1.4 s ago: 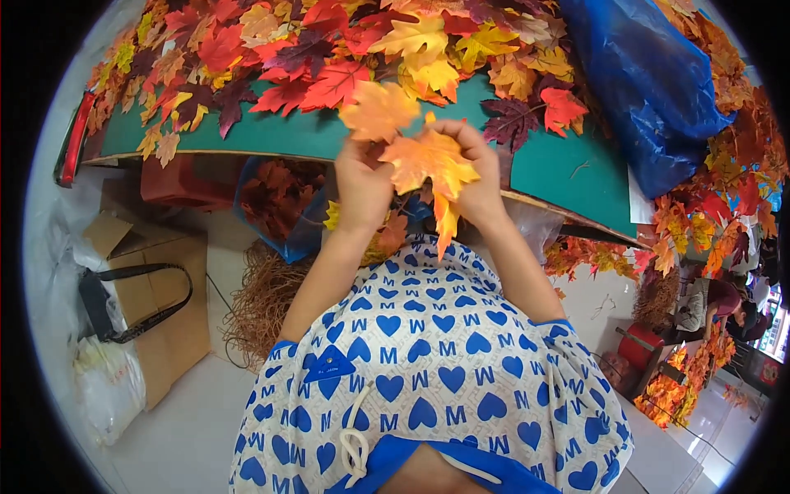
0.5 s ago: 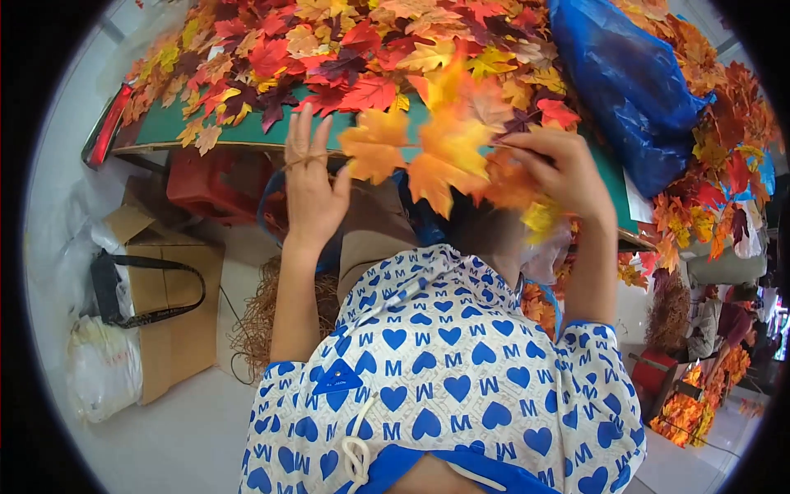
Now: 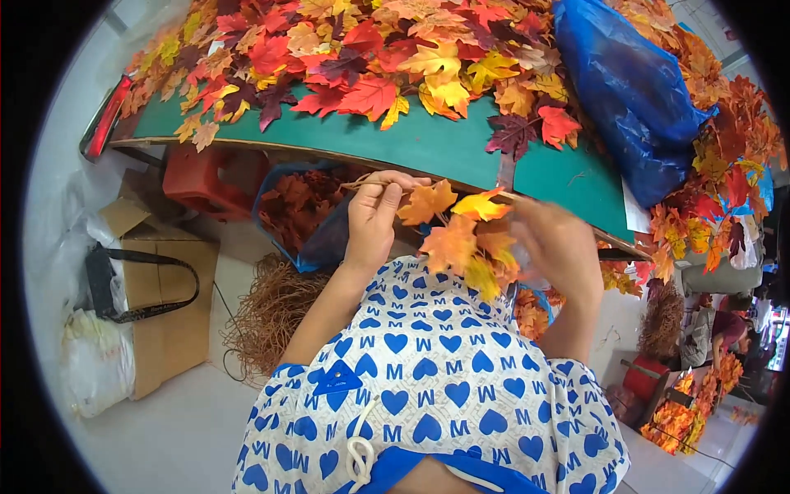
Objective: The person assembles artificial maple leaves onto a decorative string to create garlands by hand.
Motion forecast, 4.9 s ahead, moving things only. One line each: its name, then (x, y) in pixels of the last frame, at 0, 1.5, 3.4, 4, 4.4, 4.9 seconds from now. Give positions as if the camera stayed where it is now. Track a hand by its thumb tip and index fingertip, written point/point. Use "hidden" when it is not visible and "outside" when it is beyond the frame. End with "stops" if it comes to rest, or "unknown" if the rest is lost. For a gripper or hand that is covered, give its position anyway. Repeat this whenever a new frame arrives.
maple leaf garland on brown string: (459, 232) (473, 223) (467, 202) (462, 200) (460, 206) (459, 212)
orange speckled two-leaf sprig: hidden hidden (454, 127) (465, 127) (484, 103) (433, 149)
left hand: (396, 180)/(409, 183) (426, 197)/(428, 190) (427, 167)/(432, 160) (430, 153)/(433, 143) (434, 157)/(436, 149) (420, 152)/(418, 141)
right hand: (520, 234)/(517, 211) (568, 150)/(561, 138) (455, 169)/(430, 150) (456, 142)/(452, 131) (489, 109)/(487, 113) (446, 166)/(448, 150)

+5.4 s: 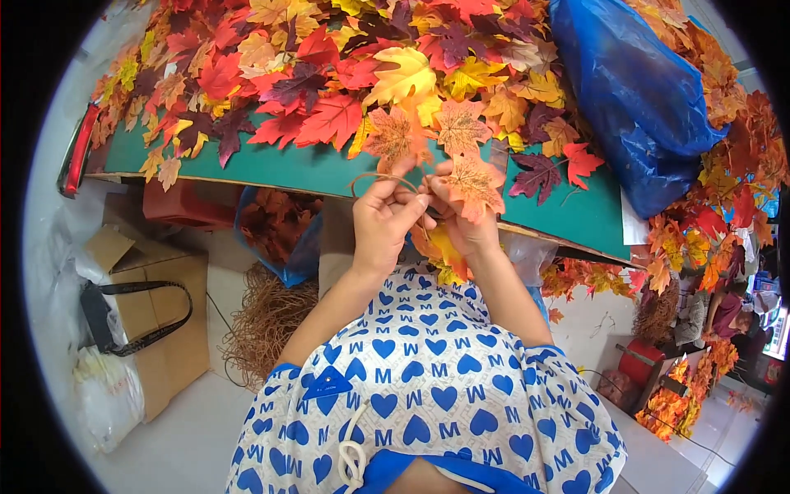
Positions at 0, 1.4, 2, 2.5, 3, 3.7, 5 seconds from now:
maple leaf garland on brown string: (439, 253) (435, 250) (432, 250) (431, 249) (442, 248) (431, 257) (429, 271)
orange speckled two-leaf sprig: (459, 180) (457, 183) (463, 184) (443, 187) (429, 232) (421, 251) (430, 274)
red and purple leaf sprig: (558, 169) (558, 169) (558, 169) (558, 169) (558, 169) (464, 176) (437, 159)
left hand: (425, 197)/(419, 168) (420, 194)/(416, 184) (422, 196)/(417, 162) (407, 194)/(406, 180) (400, 208)/(404, 194) (396, 215)/(409, 196) (413, 202)/(396, 188)
right hand: (438, 182)/(439, 163) (434, 196)/(432, 172) (441, 189)/(439, 173) (424, 194)/(419, 187) (519, 192)/(509, 166) (474, 178)/(470, 166) (437, 188)/(425, 192)

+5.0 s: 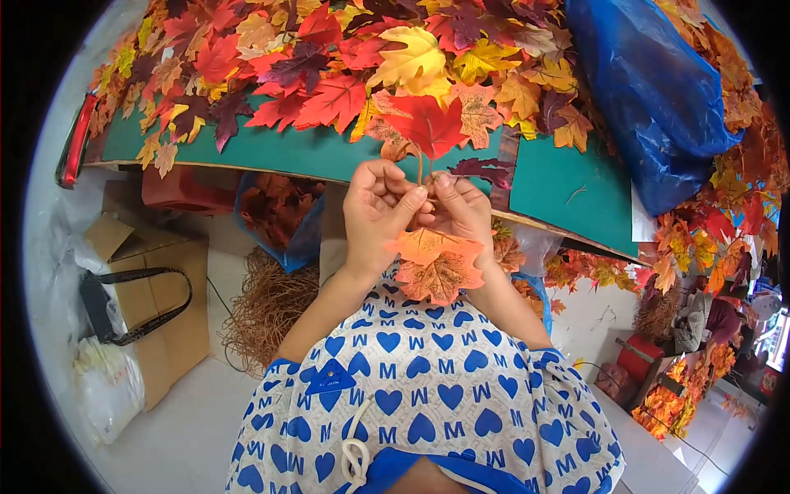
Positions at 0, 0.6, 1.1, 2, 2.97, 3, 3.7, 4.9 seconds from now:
maple leaf garland on brown string: (434, 262) (433, 259) (433, 257) (431, 257) (427, 244) (427, 243) (432, 239) (434, 266)
orange speckled two-leaf sprig: (436, 266) (435, 262) (434, 259) (432, 259) (423, 249) (424, 249) (422, 264) (412, 304)
red and purple leaf sprig: (447, 143) (444, 148) (445, 148) (448, 153) (449, 169) (450, 169) (443, 196) (424, 267)
left hand: (420, 188)/(402, 172) (420, 188)/(401, 170) (422, 188)/(404, 168) (421, 191)/(402, 170) (418, 203)/(390, 208) (418, 203)/(389, 208) (415, 212)/(417, 186) (391, 225)/(410, 221)
right hand: (445, 174)/(433, 178) (440, 178)/(430, 181) (442, 178)/(431, 181) (439, 179)/(432, 185) (431, 201)/(434, 193) (431, 202)/(435, 192) (438, 211)/(435, 198) (525, 118)/(525, 109)

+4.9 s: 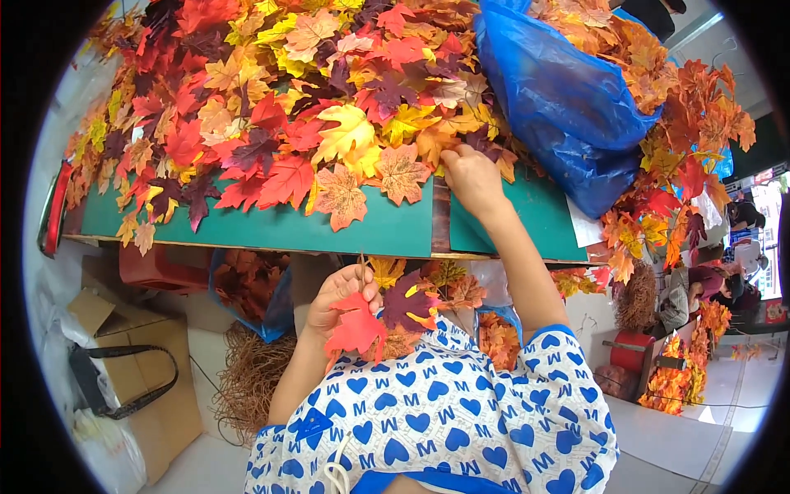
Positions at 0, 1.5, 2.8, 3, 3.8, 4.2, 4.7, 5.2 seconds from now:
maple leaf garland on brown string: (393, 311) (400, 315) (373, 317) (364, 316) (377, 318) (399, 318) (407, 297) (402, 303)
orange speckled two-leaf sprig: (380, 346) (364, 343) (359, 343) (351, 341) (347, 345) (373, 341) (401, 321) (402, 311)
red and purple leaf sprig: (383, 312) (398, 315) (386, 316) (373, 312) (381, 313) (403, 312) (422, 264) (420, 276)
yellow speckled two-leaf sprig: hidden hidden hidden hidden (464, 98) (459, 110) (546, 104) (383, 221)
bunch of yellow leaves: hidden hidden (272, 29) (279, 31) (418, 100) (427, 111) (435, 123) (435, 123)
small yellow maple leaf: hidden (506, 177) hidden hidden (507, 202) stops
left hand: (350, 282)/(366, 277) (374, 292)/(378, 280) (375, 296)/(373, 290) (363, 293)/(360, 287) (355, 300)/(370, 270) (371, 299)/(379, 259) (398, 249)/(399, 226) (391, 244)/(379, 217)
right hand: (454, 166)/(452, 158) (529, 180)/(523, 158) (289, 58)/(291, 43) (295, 54)/(299, 52) (474, 122)/(468, 128) (477, 130)/(479, 119) (530, 125)/(524, 116) (410, 235)/(403, 225)

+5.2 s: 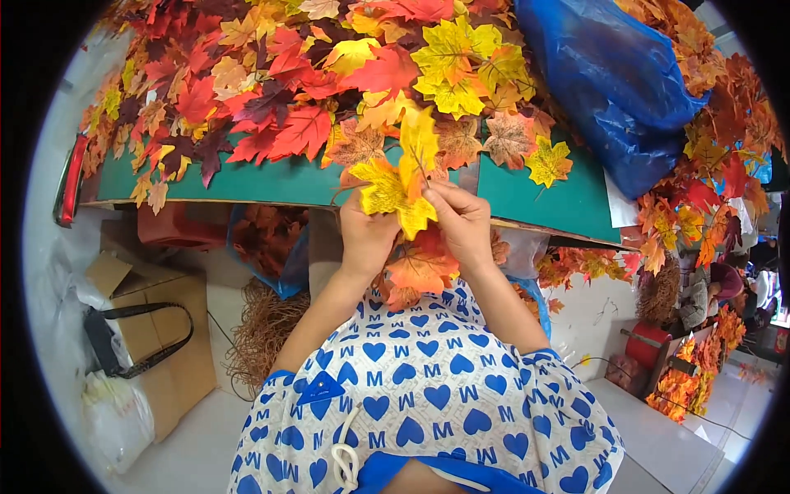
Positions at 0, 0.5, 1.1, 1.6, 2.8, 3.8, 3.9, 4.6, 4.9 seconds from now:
maple leaf garland on brown string: (417, 266) (413, 284) (405, 280) (417, 294) (412, 287) (410, 273) (408, 274) (410, 280) (403, 278)
orange speckled two-leaf sprig: (417, 274) (412, 303) (397, 295) (410, 309) (411, 300) (408, 279) (403, 280) (408, 289) (399, 285)
red and purple leaf sprig: (440, 238) (436, 251) (415, 253) hidden hidden hidden hidden hidden hidden
yellow speckled two-leaf sprig: (402, 175) (414, 201) (443, 167) (464, 184) (446, 179) (449, 210) (450, 212) (423, 228) (421, 228)
left hand: (410, 200)/(399, 171) (404, 205)/(411, 181) (409, 219)/(416, 179) (412, 251)/(417, 195) (426, 219)/(395, 165) (423, 223)/(401, 163) (420, 224)/(401, 165) (396, 229)/(403, 193) (410, 230)/(389, 190)
right hand: (431, 193)/(425, 181) (429, 197)/(428, 190) (433, 195)/(435, 183) (457, 214)/(458, 198) (439, 203)/(440, 194) (436, 223)/(434, 211) (430, 227)/(428, 215) (415, 237)/(415, 223) (412, 239)/(410, 224)

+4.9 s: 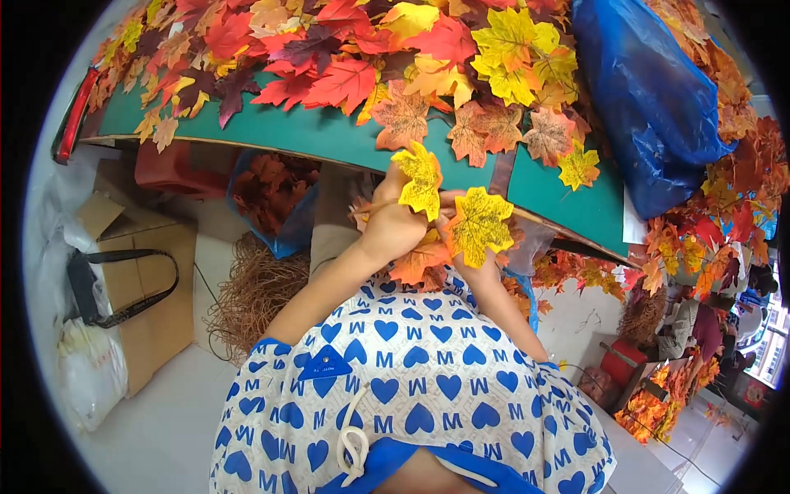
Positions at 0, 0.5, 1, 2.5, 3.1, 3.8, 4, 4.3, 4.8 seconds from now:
maple leaf garland on brown string: (422, 253) (424, 256) (433, 251) (416, 246) (432, 244) (440, 241) (440, 242) (439, 241) (429, 240)
yellow speckled two-leaf sprig: (449, 205) (457, 197) (486, 216) (407, 244) (433, 242) (442, 241) (442, 242) (441, 241) (425, 245)
orange speckled two-leaf sprig: (434, 125) (434, 125) (434, 125) (425, 118) (497, 89) (462, 142) (462, 144) (460, 144) (454, 150)
left hand: (437, 205)/(425, 160) (428, 200)/(435, 165) (444, 206)/(436, 171) (377, 189)/(384, 177) (442, 187)/(436, 153) (454, 175)/(448, 159) (453, 175)/(448, 159) (453, 174)/(447, 164) (438, 177)/(436, 169)
right hand: (437, 215)/(438, 199) (444, 208)/(445, 201) (450, 224)/(452, 214) (445, 118)/(440, 104) (497, 105)/(494, 102) (466, 158)/(473, 149) (465, 160)/(473, 150) (463, 161)/(471, 151) (453, 172)/(459, 160)

